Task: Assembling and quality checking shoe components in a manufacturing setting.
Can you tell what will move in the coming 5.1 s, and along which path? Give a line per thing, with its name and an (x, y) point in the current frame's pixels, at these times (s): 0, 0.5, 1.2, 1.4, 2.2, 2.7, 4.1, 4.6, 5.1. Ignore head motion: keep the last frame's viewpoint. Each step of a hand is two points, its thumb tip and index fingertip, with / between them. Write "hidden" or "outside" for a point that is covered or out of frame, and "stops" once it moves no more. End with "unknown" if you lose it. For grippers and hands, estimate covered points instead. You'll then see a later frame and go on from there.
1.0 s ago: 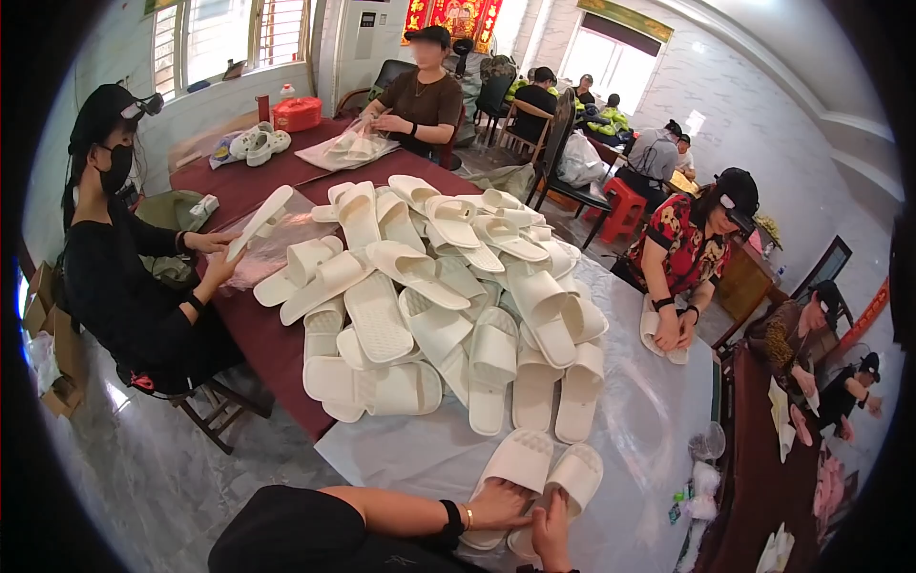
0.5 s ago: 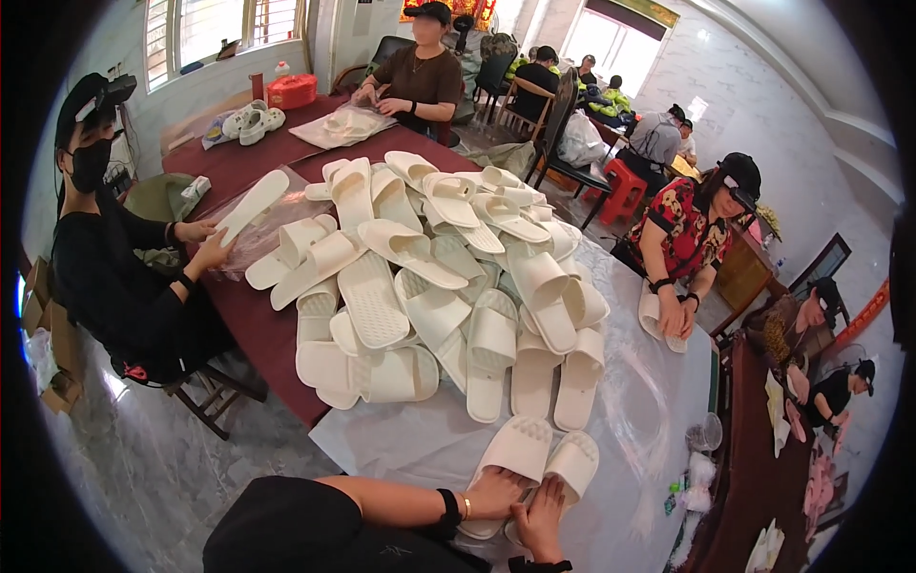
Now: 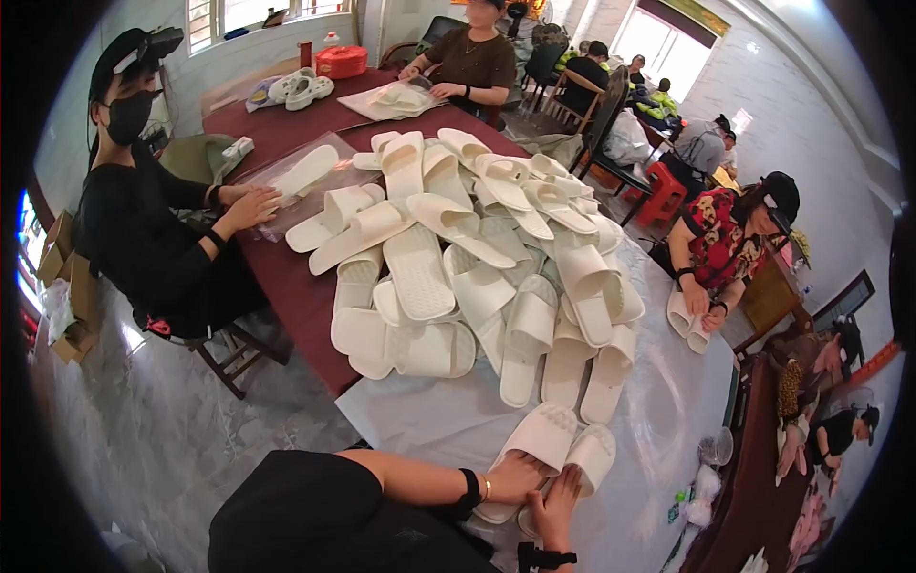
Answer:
white slide slipper: (527, 458) (523, 461) (526, 453) (524, 456) (624, 500) (611, 487) (581, 460) (507, 448) (503, 448)
white slide slipper: (577, 471) (584, 464) (579, 461) (579, 463) (595, 441) (576, 449) (640, 438) (570, 454) (563, 451)
left hand: (543, 492)/(550, 463) (530, 481)/(532, 472) (532, 475)/(533, 461) (534, 475)/(538, 463) (582, 534)/(613, 483) (587, 555)/(616, 494) (558, 439)/(581, 447) (497, 446)/(498, 418) (494, 438)/(505, 428)
right hand: (529, 489)/(568, 467) (546, 473)/(579, 450) (549, 468)/(577, 449) (547, 468)/(577, 450) (617, 470)/(614, 448) (605, 495)/(601, 475) (623, 452)/(623, 437) (571, 475)/(593, 466) (572, 462)/(584, 464)

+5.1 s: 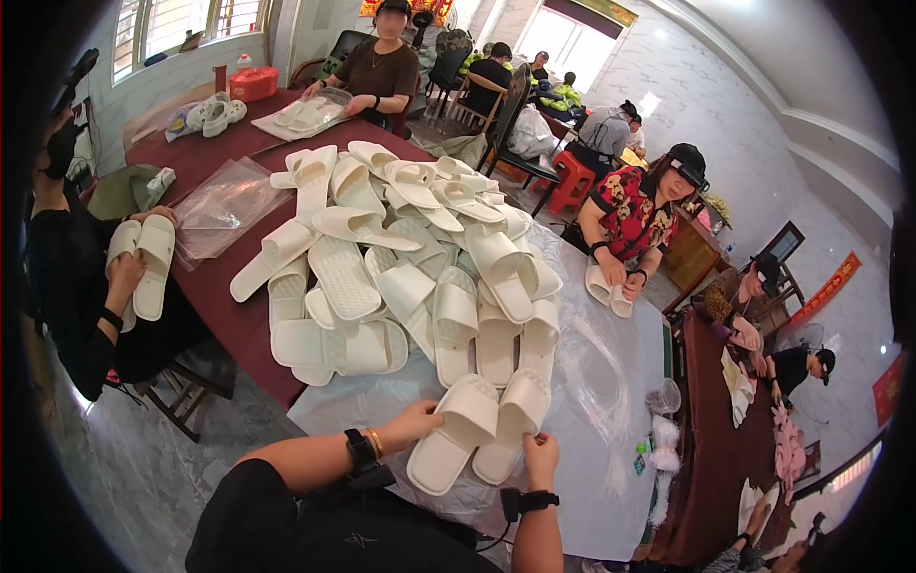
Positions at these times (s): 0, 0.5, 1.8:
white slide slipper: (454, 433) (459, 422) (451, 352)
white slide slipper: (512, 427) (517, 426) (486, 326)
left hand: (443, 423)/(451, 414) (445, 416)/(456, 407) (447, 340)/(452, 328)
right hand: (524, 436)/(536, 436) (536, 431)/(537, 435) (508, 451)/(496, 447)

